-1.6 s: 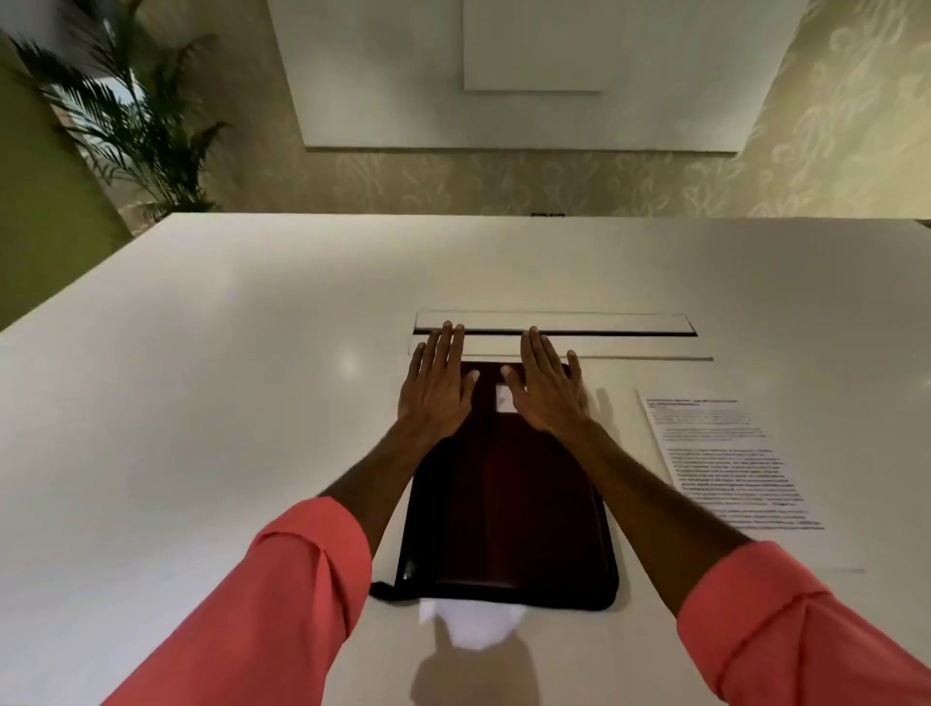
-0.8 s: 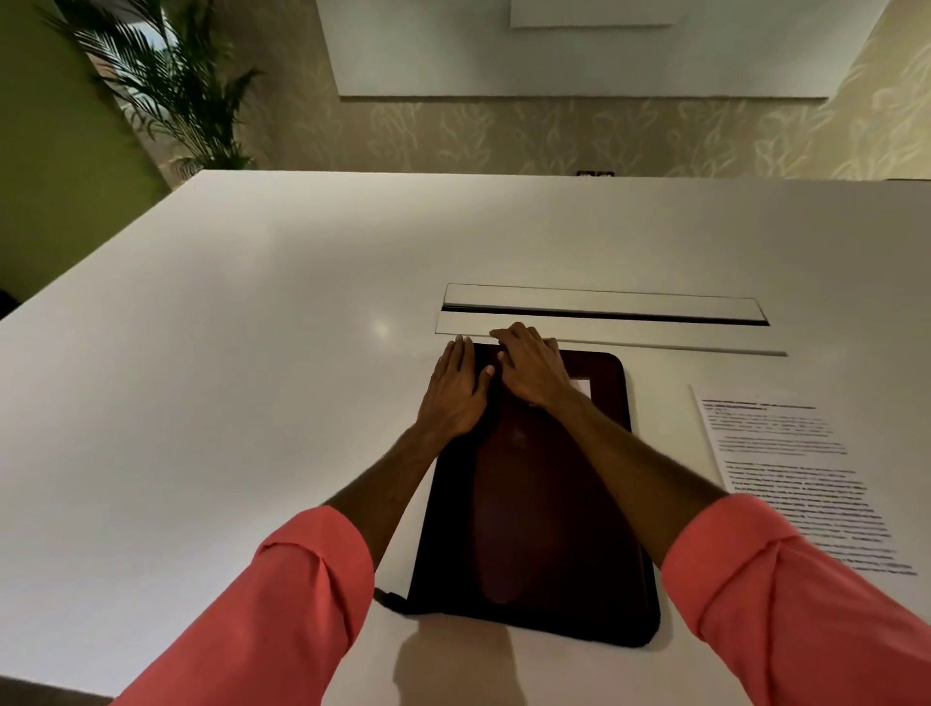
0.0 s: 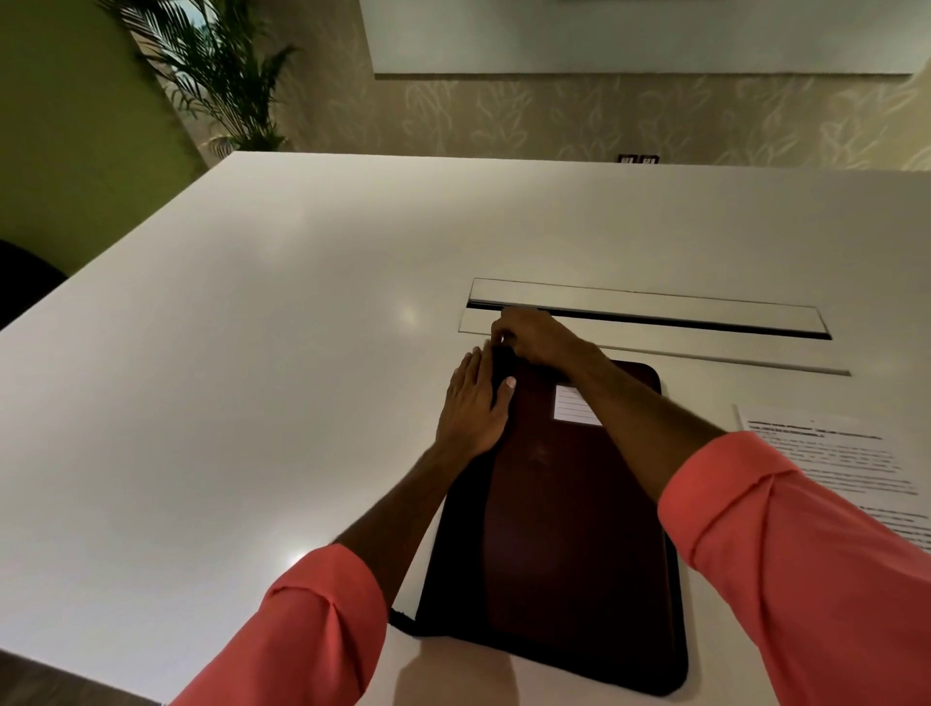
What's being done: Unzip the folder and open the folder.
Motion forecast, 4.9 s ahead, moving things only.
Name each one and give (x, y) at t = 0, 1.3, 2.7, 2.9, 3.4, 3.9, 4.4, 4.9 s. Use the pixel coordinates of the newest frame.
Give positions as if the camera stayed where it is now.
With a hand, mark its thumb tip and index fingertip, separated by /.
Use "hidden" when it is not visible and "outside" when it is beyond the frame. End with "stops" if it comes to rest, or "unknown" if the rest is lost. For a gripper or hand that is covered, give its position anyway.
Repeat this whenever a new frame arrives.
left hand: (507, 375)/(486, 344) (507, 380)/(489, 347) (512, 508)/(508, 448) (510, 506)/(504, 444) (507, 498)/(505, 447) (501, 535)/(496, 457) (507, 554)/(493, 464) (507, 554)/(493, 465)
right hand: (514, 345)/(502, 345) (669, 376)/(660, 372) (689, 477)/(685, 480) (698, 509)/(691, 514) (710, 631)/(708, 632) outside (534, 700)/(535, 701) (452, 664)/(454, 666)

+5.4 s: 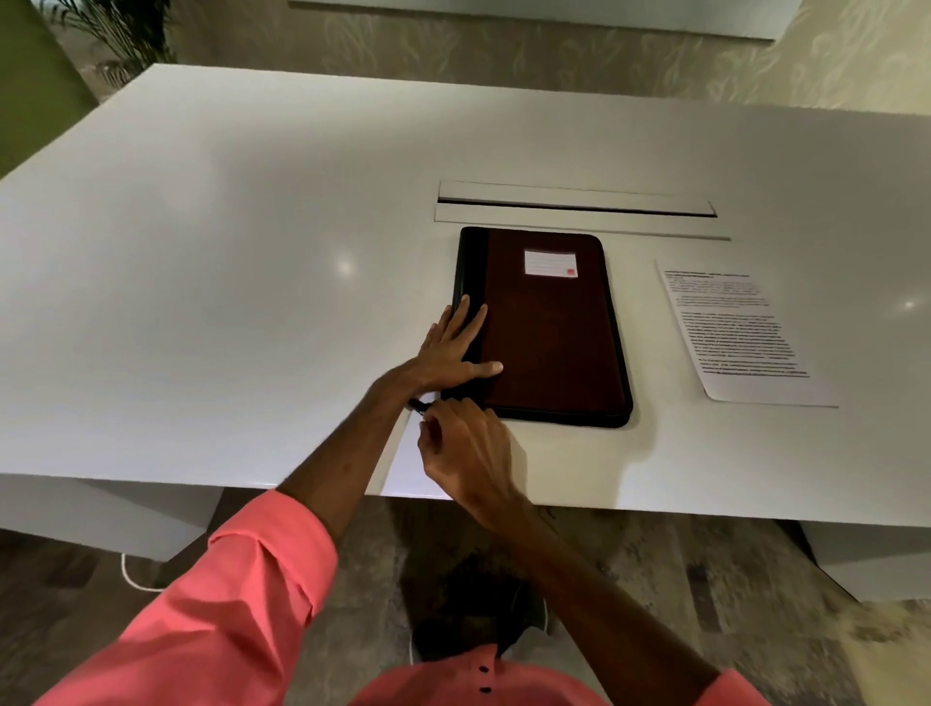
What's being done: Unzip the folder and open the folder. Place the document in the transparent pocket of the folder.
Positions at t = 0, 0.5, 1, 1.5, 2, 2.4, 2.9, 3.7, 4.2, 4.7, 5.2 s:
maroon zippered folder: (535, 320) (535, 320) (535, 320) (540, 318) (502, 301) (464, 310) (442, 334) (438, 322) stops
left hand: (498, 366)/(482, 307) (469, 324)/(464, 296) (483, 309)/(463, 277) (513, 270)/(500, 254) (482, 186)/(474, 121) (354, 211)/(336, 163) (334, 287)/(292, 268) (399, 280)/(352, 260) (581, 284)/(549, 260) (700, 303)/(667, 278) (705, 319)/(678, 292)
right hand: (428, 427)/(432, 420) (524, 350)/(525, 354) (607, 328)/(618, 317) (616, 263)/(611, 264) (500, 206)/(487, 184) (435, 298)/(431, 269) (426, 314)/(427, 285) (462, 308)/(464, 279) (619, 303)/(624, 276) (747, 306)/(765, 286) (781, 314)/(792, 318)

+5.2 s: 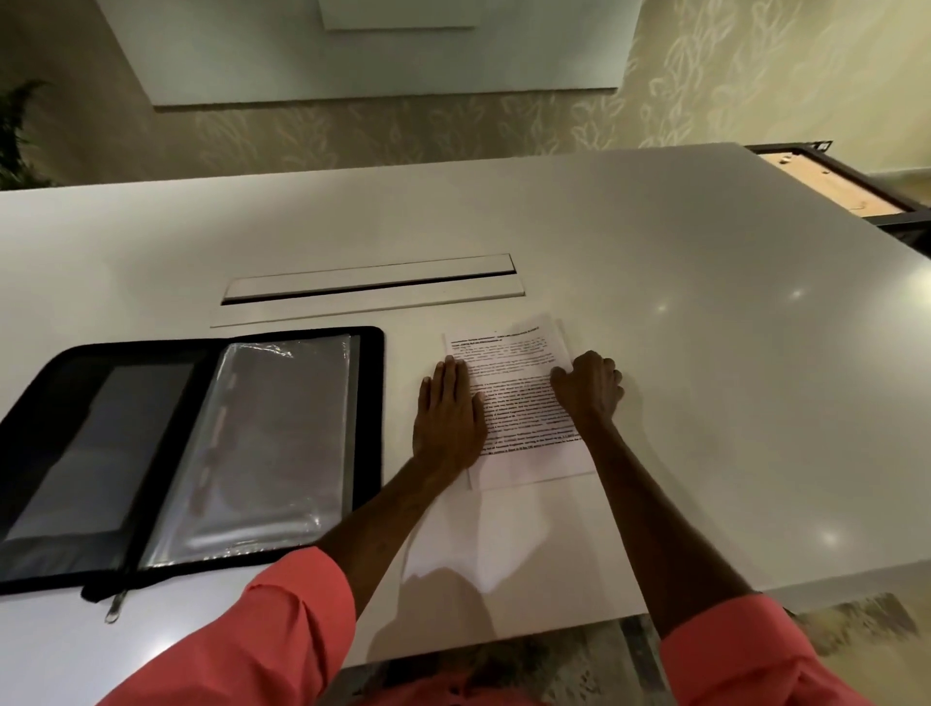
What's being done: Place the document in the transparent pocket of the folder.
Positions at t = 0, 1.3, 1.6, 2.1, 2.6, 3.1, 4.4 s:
printed paper document: (518, 399) (505, 303) (473, 290) (341, 298) (237, 301) (224, 278) (264, 188)
left hand: (477, 394)/(460, 365) (449, 314)/(448, 290) (421, 296)/(429, 286) (301, 296)/(313, 285) (205, 314)/(219, 300) (193, 301)/(204, 297) (270, 373)/(272, 346)
right hand: (559, 373)/(576, 372) (544, 331)/(542, 310) (526, 322)/(530, 298) (402, 307)/(399, 300) (309, 287)/(310, 287) (289, 272)/(294, 275) (328, 228)/(316, 224)

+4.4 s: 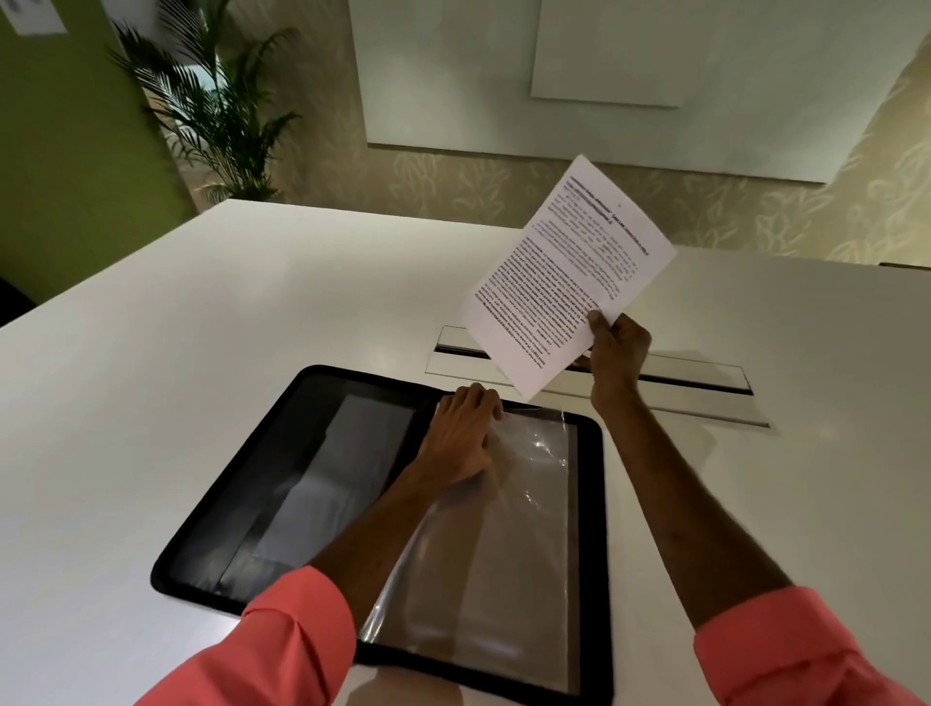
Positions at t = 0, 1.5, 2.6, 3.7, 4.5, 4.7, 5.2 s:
printed paper document: (566, 275) (529, 333) (525, 340) (509, 381) (510, 395) (504, 399) (504, 418)
left hand: (484, 443)/(496, 417) (460, 397)/(457, 392) (431, 391)/(442, 392) (483, 425)/(496, 403) (540, 428)/(532, 424) (555, 413)/(555, 395) (516, 402)/(526, 396)
right hand: (593, 316)/(585, 311) (571, 348)/(569, 343) (566, 355)/(567, 352) (539, 372)/(539, 360) (553, 362)/(545, 360) (546, 369)/(536, 364) (544, 385)/(536, 376)

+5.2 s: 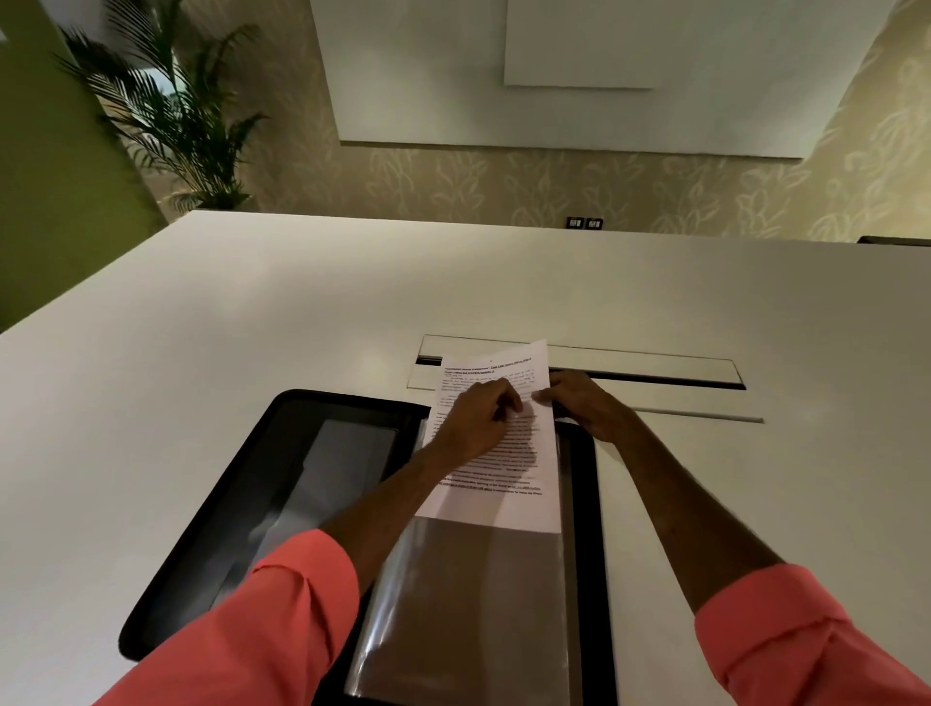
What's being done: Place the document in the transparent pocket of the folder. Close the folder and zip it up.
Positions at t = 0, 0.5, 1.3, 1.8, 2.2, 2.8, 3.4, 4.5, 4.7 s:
maroon zippered folder: (381, 539) (381, 539) (381, 539) (381, 539) (381, 539) (381, 539) (381, 539) (369, 553) (360, 564)
printed paper document: (492, 437) (487, 457) (482, 505) (480, 527) (479, 538) (480, 569) stops
left hand: (504, 416)/(514, 410) (475, 433)/(476, 428) (475, 428)/(471, 418) (477, 427)/(473, 420) (479, 425)/(473, 422) (475, 432)/(483, 420) (414, 479)/(413, 445) (187, 476)/(188, 457) (158, 444)/(190, 431)
right hand: (532, 396)/(524, 387) (540, 402)/(535, 401) (536, 410)/(532, 402) (513, 421)/(515, 418) (517, 429)/(521, 430) (535, 443)/(526, 414) (491, 464)/(506, 428) (266, 524)/(291, 483) (267, 498)/(296, 463)

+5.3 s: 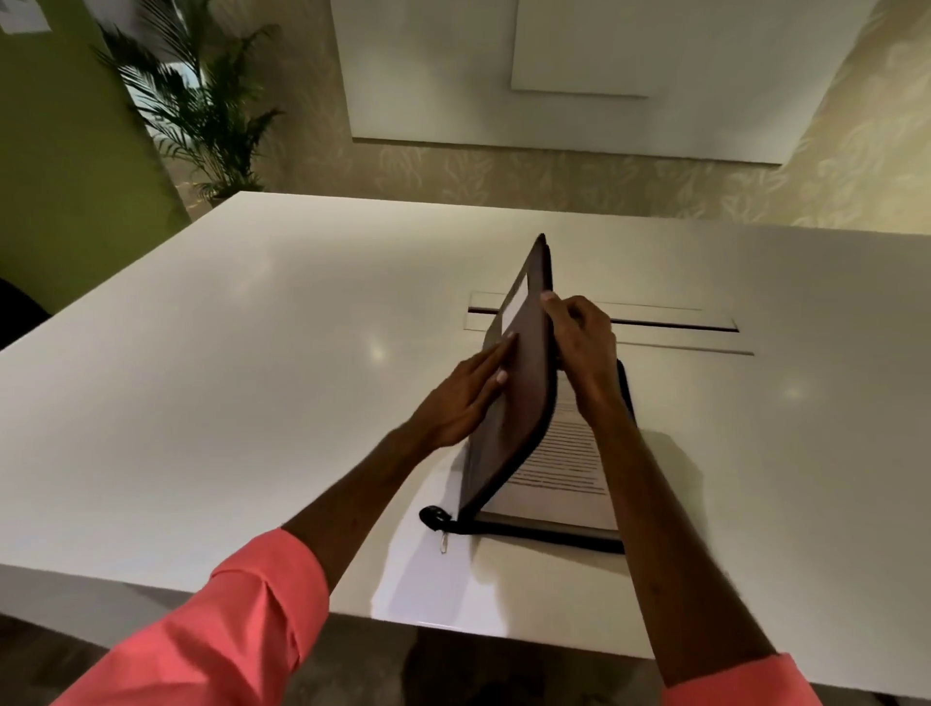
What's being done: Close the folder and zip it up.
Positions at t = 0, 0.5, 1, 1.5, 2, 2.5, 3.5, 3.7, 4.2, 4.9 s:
maroon zippered folder: (531, 415) (563, 431) stops
left hand: (506, 371)/(515, 333) (553, 421)/(548, 385) (547, 434)/(539, 404) (433, 467)/(456, 462) (435, 524)/(450, 517) (440, 522)/(439, 521) (477, 492)/(478, 482) (542, 463)/(538, 442) (541, 455)/(527, 418) (542, 458)/(528, 421)
right hand: (549, 292)/(544, 316) (640, 408)/(636, 413) (596, 440)/(616, 413) (495, 472)/(506, 442) (440, 540)/(461, 545) (460, 540)/(466, 548) (589, 550)/(603, 565) (587, 550)/(601, 564) (654, 562)/(664, 574) (671, 478)/(680, 492)

